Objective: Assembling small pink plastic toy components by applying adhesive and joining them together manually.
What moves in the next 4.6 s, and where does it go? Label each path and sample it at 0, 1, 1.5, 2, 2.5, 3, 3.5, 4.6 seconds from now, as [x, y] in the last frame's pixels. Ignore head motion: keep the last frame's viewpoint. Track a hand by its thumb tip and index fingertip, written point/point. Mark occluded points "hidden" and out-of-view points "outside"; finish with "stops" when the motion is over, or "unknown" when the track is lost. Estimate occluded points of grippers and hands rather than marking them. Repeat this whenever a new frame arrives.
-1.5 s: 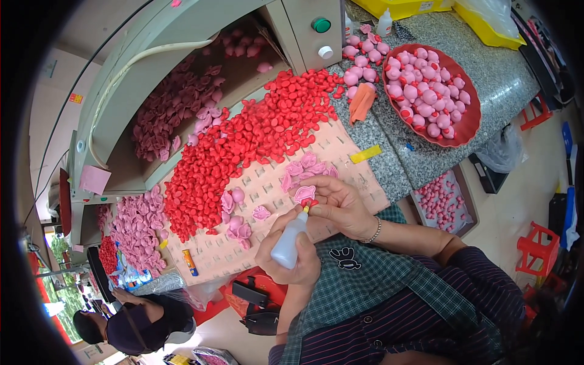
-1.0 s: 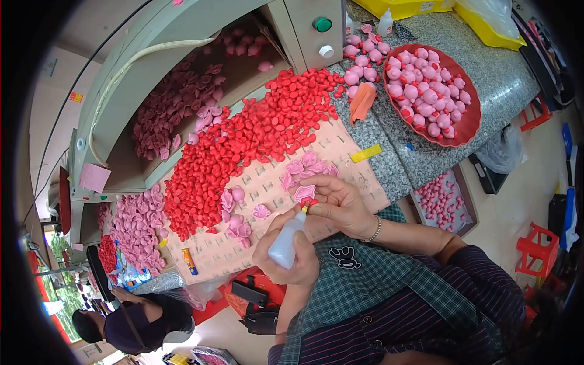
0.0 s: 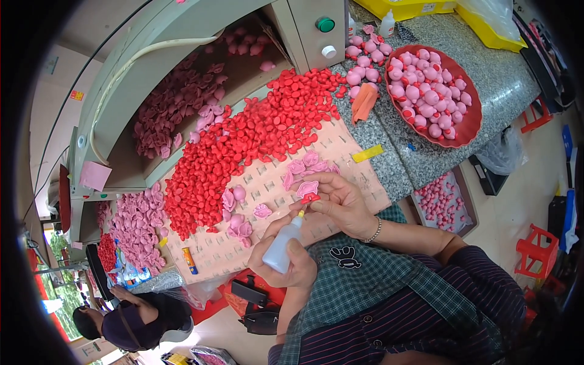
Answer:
white glue bottle with yellow tip: [282, 246] [286, 246] [288, 246] [290, 247] [290, 248] [290, 248] [290, 249] [245, 223]
left hand: [293, 238]/[269, 240] [297, 236]/[274, 239] [300, 234]/[277, 239] [300, 235]/[278, 237] [307, 233]/[279, 236] unknown

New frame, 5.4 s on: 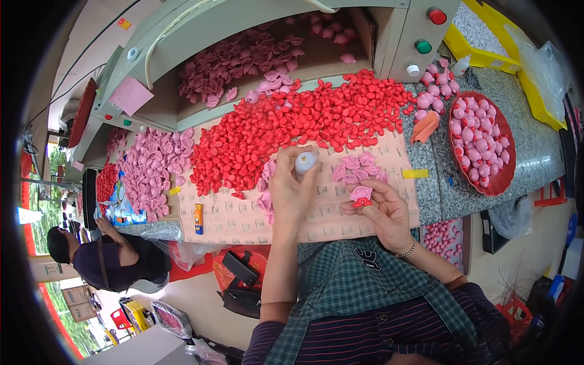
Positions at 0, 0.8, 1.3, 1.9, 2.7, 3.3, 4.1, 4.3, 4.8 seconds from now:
pink toy body with red feet: [361, 195] [360, 198] [358, 198] [353, 200] [347, 210] [339, 212] [335, 222] [335, 220] [332, 215]
pink half shell: hidden [311, 200] [311, 203] [312, 206] [311, 208] [317, 220] [332, 220] [330, 218] [327, 214]
left hand: [317, 165]/[302, 149] [315, 205]/[310, 191] [311, 206]/[304, 197] [310, 211]/[308, 192] [306, 214]/[317, 196] [320, 230]/[319, 207] [331, 234]/[338, 209] [331, 232]/[336, 207] [331, 230]/[328, 205]
right hand: [365, 208]/[364, 180] [366, 210]/[361, 181] [367, 209]/[359, 182] [361, 210]/[352, 185] [357, 217]/[343, 193] [351, 219]/[335, 196] [344, 220]/[330, 202] [343, 218]/[330, 203] [341, 214]/[325, 200]

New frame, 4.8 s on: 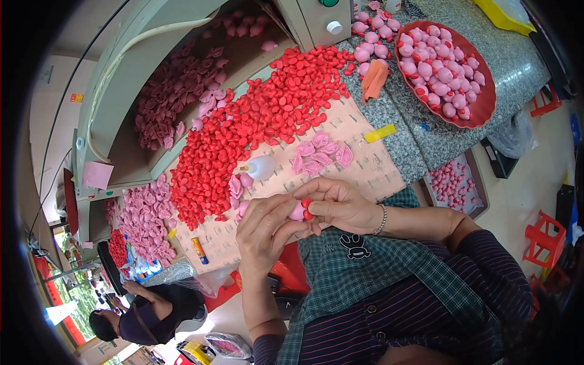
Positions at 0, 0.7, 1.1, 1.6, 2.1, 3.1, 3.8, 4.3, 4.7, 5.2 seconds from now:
pink toy body with red feet: [305, 209] [307, 212] [308, 208] [308, 208] [309, 207] [305, 208] [300, 211] [299, 220] [308, 219] [310, 205]
left hand: [308, 225]/[292, 203] [304, 225]/[294, 204] [303, 222]/[297, 198] [303, 222]/[297, 198] [310, 222]/[303, 193] [309, 206]/[298, 195] [305, 213]/[285, 201] [310, 224]/[286, 214] [316, 224]/[295, 214] [310, 208]/[293, 199]
right hand: [312, 205]/[294, 197] [313, 207]/[296, 196] [315, 204]/[300, 195] [317, 203]/[303, 196] [315, 204]/[304, 193] [311, 205]/[300, 193] [311, 217]/[298, 189] [308, 221]/[293, 205] [314, 219]/[302, 207] [315, 207]/[303, 195]

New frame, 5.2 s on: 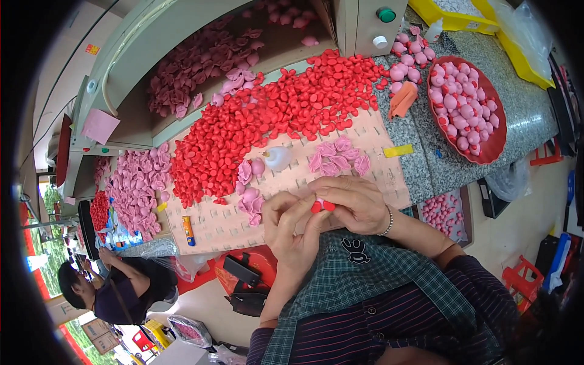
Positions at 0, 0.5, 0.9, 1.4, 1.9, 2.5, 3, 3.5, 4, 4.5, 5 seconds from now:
pink toy body with red feet: [322, 205] [327, 215] [328, 216] [328, 216] [338, 203] [334, 209] [334, 213] [335, 215] [335, 209] [337, 207] [344, 201]
left hand: [321, 208]/[307, 196] [317, 220]/[315, 210] [322, 218]/[318, 220] [324, 217]/[317, 217] [350, 225]/[328, 197] [333, 219]/[322, 196] [325, 221]/[319, 205] [346, 216]/[325, 201] [354, 214]/[326, 196] [353, 231]/[327, 197] [337, 221]/[319, 195]
right hand: [326, 208]/[320, 193] [325, 219]/[320, 206] [328, 219]/[322, 205] [327, 216]/[324, 204] [335, 213]/[332, 193] [334, 215]/[328, 198] [330, 227]/[327, 205] [331, 221]/[326, 204] [337, 220]/[331, 201] [336, 216]/[330, 197] [343, 216]/[338, 196]

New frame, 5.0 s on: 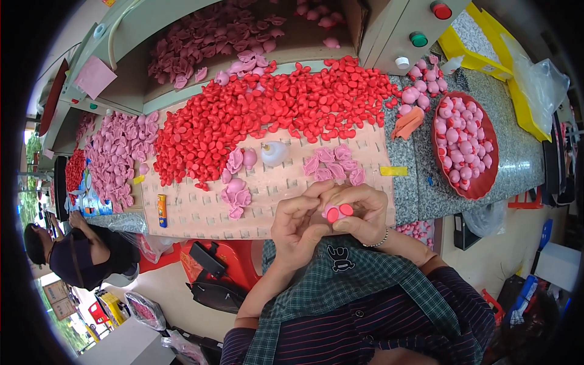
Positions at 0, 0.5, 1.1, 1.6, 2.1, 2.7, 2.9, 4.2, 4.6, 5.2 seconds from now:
pink toy body with red feet: [338, 212] [333, 217] [322, 211] [329, 214] [328, 211] [332, 208] [331, 210] [332, 216] [333, 213] [345, 197]
left hand: [327, 230]/[313, 201] [321, 223]/[314, 215] [328, 229]/[312, 204] [341, 240]/[322, 206] [338, 237]/[320, 205] [342, 236]/[328, 191] [339, 237]/[328, 193] [336, 244]/[329, 198] [339, 245]/[334, 198] [335, 208]/[329, 200]
right hand: [334, 226]/[333, 206] [327, 227]/[327, 209] [320, 217]/[321, 201] [329, 223]/[326, 206] [326, 222]/[325, 204] [329, 218]/[328, 200] [328, 219]/[328, 200] [327, 223]/[331, 206] [328, 223]/[331, 205] [346, 207]/[342, 186]

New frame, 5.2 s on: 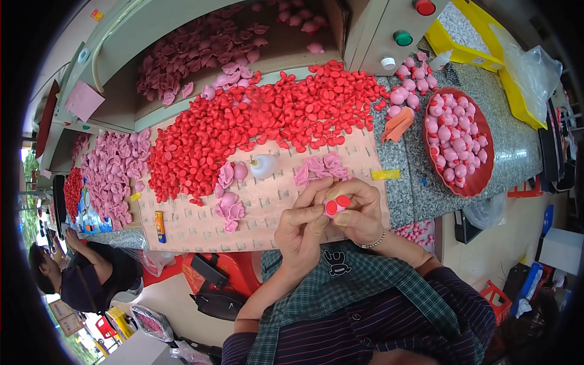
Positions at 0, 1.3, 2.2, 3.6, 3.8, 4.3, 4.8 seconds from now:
pink toy body with red feet: [337, 205] [321, 226] [324, 212] [330, 207] [357, 178] [373, 170] [367, 178]
left hand: [328, 216]/[321, 210] [334, 226]/[316, 210] [338, 233]/[319, 195] [334, 242]/[321, 199] [347, 226]/[323, 178] [344, 225]/[331, 186] [341, 226]/[333, 195]
right hand: [339, 215]/[334, 195] [318, 228]/[316, 212] [323, 222]/[322, 203] [328, 220]/[328, 198] [370, 178]/[351, 169] [390, 165]/[366, 157] [382, 175]/[361, 169]

